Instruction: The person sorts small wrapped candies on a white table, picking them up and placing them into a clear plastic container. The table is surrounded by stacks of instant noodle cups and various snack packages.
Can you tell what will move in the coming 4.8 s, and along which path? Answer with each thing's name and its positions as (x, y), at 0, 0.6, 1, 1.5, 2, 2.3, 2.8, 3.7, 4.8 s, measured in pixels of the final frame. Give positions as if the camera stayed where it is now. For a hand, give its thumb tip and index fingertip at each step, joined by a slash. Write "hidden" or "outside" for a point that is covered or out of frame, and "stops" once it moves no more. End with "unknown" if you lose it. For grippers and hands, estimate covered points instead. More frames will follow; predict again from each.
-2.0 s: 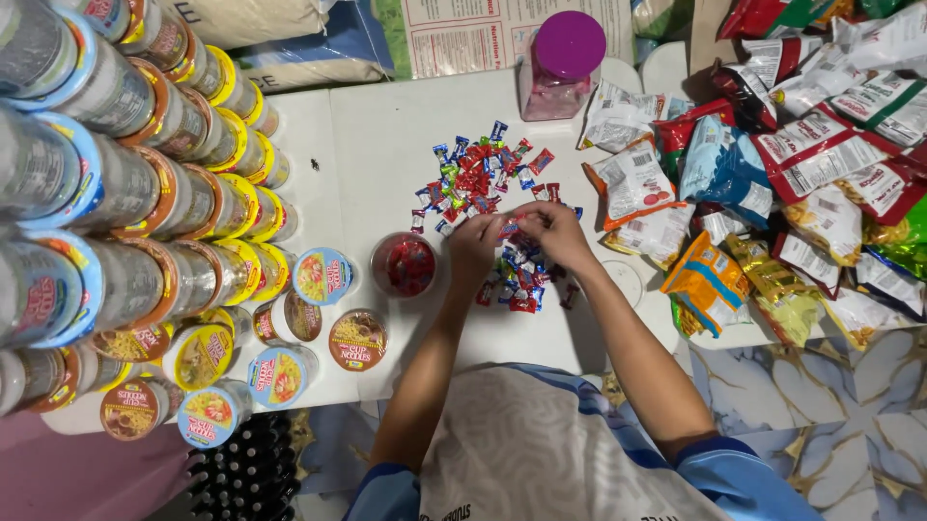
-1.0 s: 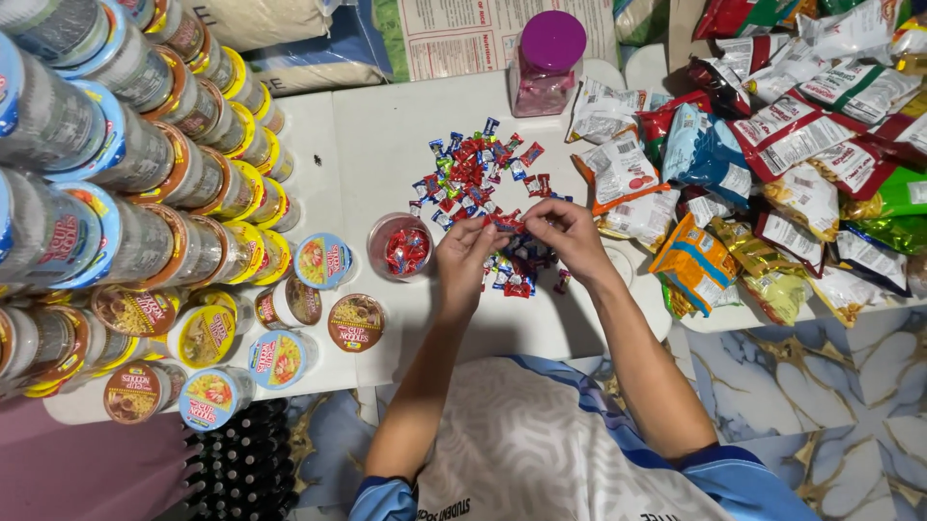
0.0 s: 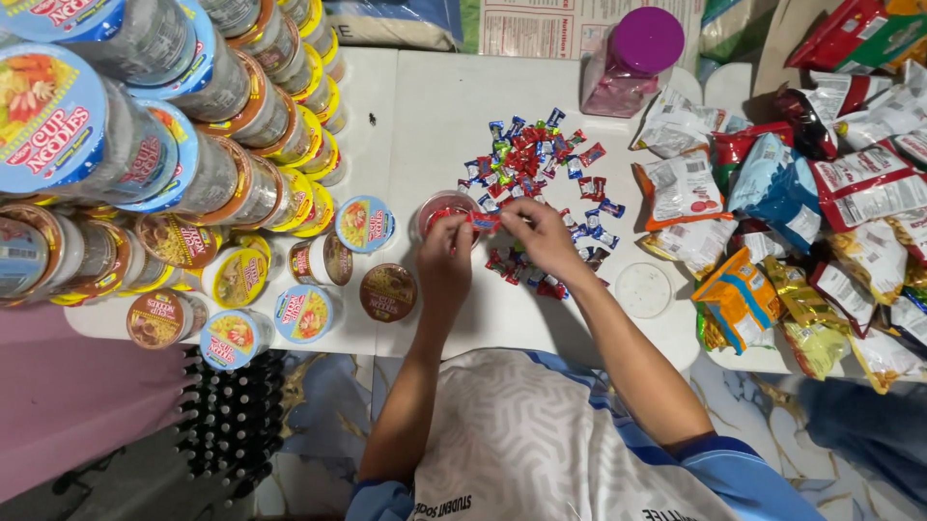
red wrapped candy: hidden hidden hidden hidden (543, 195) (567, 214) (581, 230) (592, 226) (455, 218)
left hand: (466, 225)/(467, 221) (546, 221)/(549, 202) (531, 213)/(530, 191) (522, 215)/(529, 185) (537, 212)/(533, 192) (566, 220)/(565, 221) (570, 212)/(568, 209) (571, 226)/(571, 222) (458, 224)/(450, 210)
right hand: (503, 218)/(500, 219) (542, 190)/(542, 184) (534, 180)/(532, 175) (536, 197)/(532, 183) (551, 191)/(545, 183) (580, 216)/(571, 212) (589, 244)/(595, 229) (615, 227)/(618, 229) (511, 216)/(506, 206)

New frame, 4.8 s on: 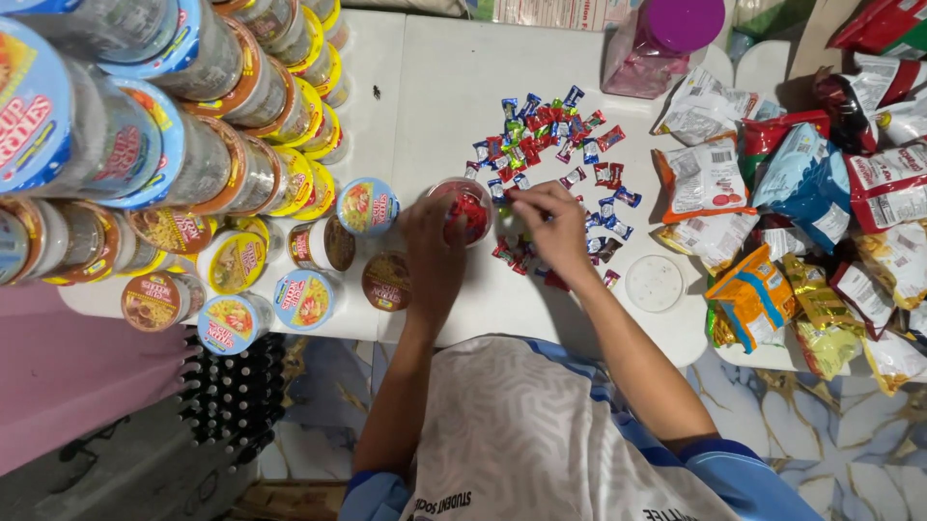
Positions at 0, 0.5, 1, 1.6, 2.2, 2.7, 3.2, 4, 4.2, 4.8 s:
red wrapped candy: hidden (547, 208) (559, 202) (604, 224) (525, 235) (460, 212) hidden hidden hidden hidden
red wrapped candy: hidden hidden hidden hidden hidden hidden hidden (564, 207) (577, 222) (578, 242)
left hand: (460, 218)/(452, 202) (540, 238)/(537, 215) (550, 208)/(544, 200) (583, 215)/(596, 217) (503, 230)/(516, 231) (450, 223)/(452, 202) (523, 236)/(530, 209) (549, 209)/(548, 202) (563, 214)/(563, 211) (560, 233)/(566, 229)
right hand: (516, 207)/(511, 196) (549, 211)/(550, 194) (568, 202)/(571, 201) (631, 224)/(632, 218) (546, 233)/(549, 228) (503, 217)/(494, 209) (525, 210)/(510, 191) (580, 209)/(575, 206) (595, 214)/(591, 215) (608, 234)/(602, 233)

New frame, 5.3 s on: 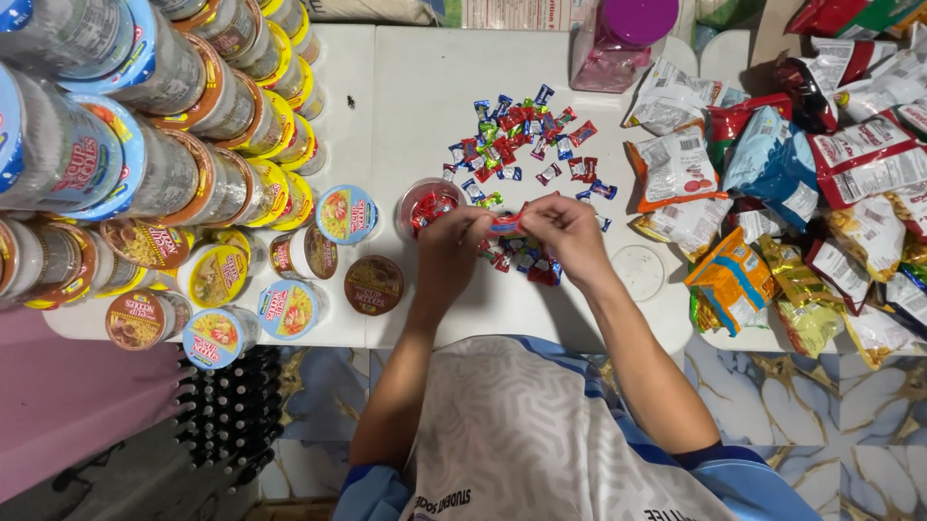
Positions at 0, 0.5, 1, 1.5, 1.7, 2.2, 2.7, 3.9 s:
red wrapped candy: hidden hidden (510, 167) (510, 190) (526, 202) (550, 212) (545, 221) hidden
left hand: (487, 220)/(493, 217) (444, 206)/(446, 193) (522, 207)/(522, 185) (514, 211)/(503, 183) (520, 200)/(521, 192) (536, 204)/(539, 202) (527, 213)/(536, 210) (505, 223)/(513, 212)
right hand: (525, 219)/(523, 217) (496, 195)/(493, 193) (506, 176)/(518, 167) (525, 190)/(519, 188) (538, 203)/(530, 205) (569, 206)/(567, 204) (567, 217)/(564, 211) (511, 180)/(508, 163)

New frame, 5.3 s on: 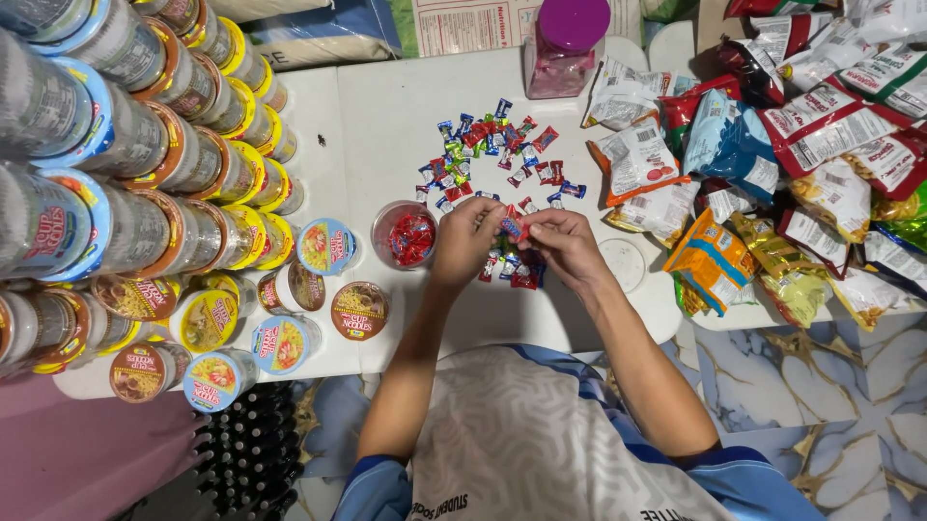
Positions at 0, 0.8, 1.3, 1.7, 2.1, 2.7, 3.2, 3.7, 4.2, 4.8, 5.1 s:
red wrapped candy: (513, 226) (413, 235) hidden hidden hidden hidden hidden hidden hidden hidden hidden
red wrapped candy: hidden hidden hidden hidden (506, 216) (495, 220) (425, 242) (399, 245) hidden hidden hidden
red wrapped candy: (545, 139) (545, 139) (545, 139) (545, 139) (545, 139) (545, 139) (545, 139) (545, 139) (545, 139) (536, 155) (532, 173)
left hand: (502, 208)/(503, 209) (399, 240)/(400, 227) (392, 246)/(393, 223) (464, 253)/(472, 240) (497, 248)/(493, 230) (479, 227)/(486, 228) (409, 249)/(421, 247) (379, 256)/(374, 247) (496, 224)/(503, 209) (508, 226)/(517, 214) (505, 228)/(511, 218)
right hand: (534, 228)/(525, 221) (431, 232)/(427, 230) (441, 169)/(432, 158) (482, 186)/(481, 180) (519, 212)/(511, 206) (517, 218)/(514, 207) (447, 233)/(442, 217) (416, 241)/(411, 236) (541, 198)/(535, 194) (538, 192)/(541, 151) (538, 178)/(539, 162)

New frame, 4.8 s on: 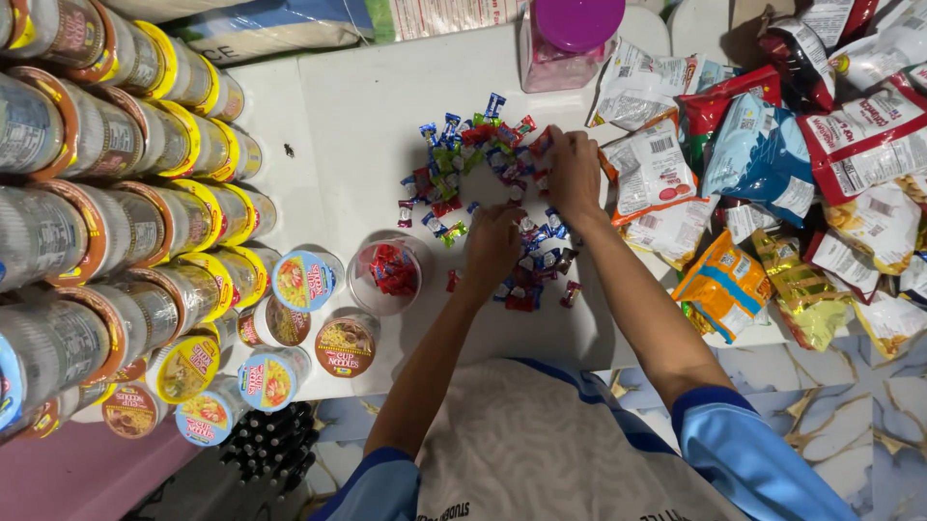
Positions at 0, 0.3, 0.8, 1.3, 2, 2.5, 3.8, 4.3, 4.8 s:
red wrapped candy: (545, 142) (539, 159) (538, 207) (476, 252) (376, 269) hidden hidden hidden hidden
red wrapped candy: (523, 127) (523, 127) (523, 127) (523, 127) (523, 127) (514, 125) (495, 263) (404, 307) hidden
left hand: (511, 228)/(521, 213) (507, 231)/(514, 217) (516, 217)/(520, 215) (447, 265)/(463, 258) (377, 287)/(370, 273) (491, 238)/(493, 223) (476, 262)/(492, 257) (390, 305)/(403, 297) (381, 302)/(375, 285)
right hand: (546, 183)/(551, 133) (546, 162)/(548, 145) (545, 220)/(545, 205) (497, 254)/(491, 238) (429, 270)/(419, 259) (523, 138)/(527, 135) (521, 248)/(516, 228) (434, 287)/(424, 275) (436, 244)/(421, 239)

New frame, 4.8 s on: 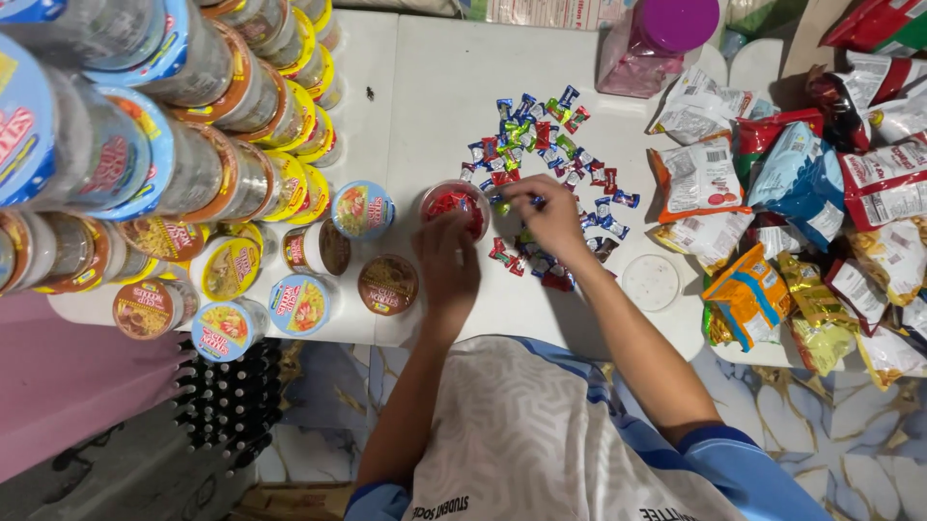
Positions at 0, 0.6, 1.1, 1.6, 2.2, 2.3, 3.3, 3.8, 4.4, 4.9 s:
red wrapped candy: hidden (550, 145) (558, 175) (570, 219) (494, 228) (475, 225) hidden hidden hidden hidden
red wrapped candy: hidden hidden hidden hidden hidden hidden hidden (544, 208) (592, 225) (605, 218)
left hand: (467, 235)/(467, 216) (539, 222)/(542, 203) (544, 206)/(537, 191) (554, 222)/(557, 218) (470, 227)/(478, 222) (458, 226)/(466, 220) (525, 221)/(513, 184) (541, 211)/(539, 198) (581, 215)/(578, 196) (599, 227)/(588, 208)
right hand: (513, 202)/(502, 193) (545, 172)/(548, 146) (563, 174)/(561, 169) (583, 230)/(572, 219) (515, 222)/(500, 221) (497, 223)/(482, 219) (523, 193)/(512, 178) (554, 206)/(546, 198) (611, 221)/(609, 215) (615, 226)/(619, 211)

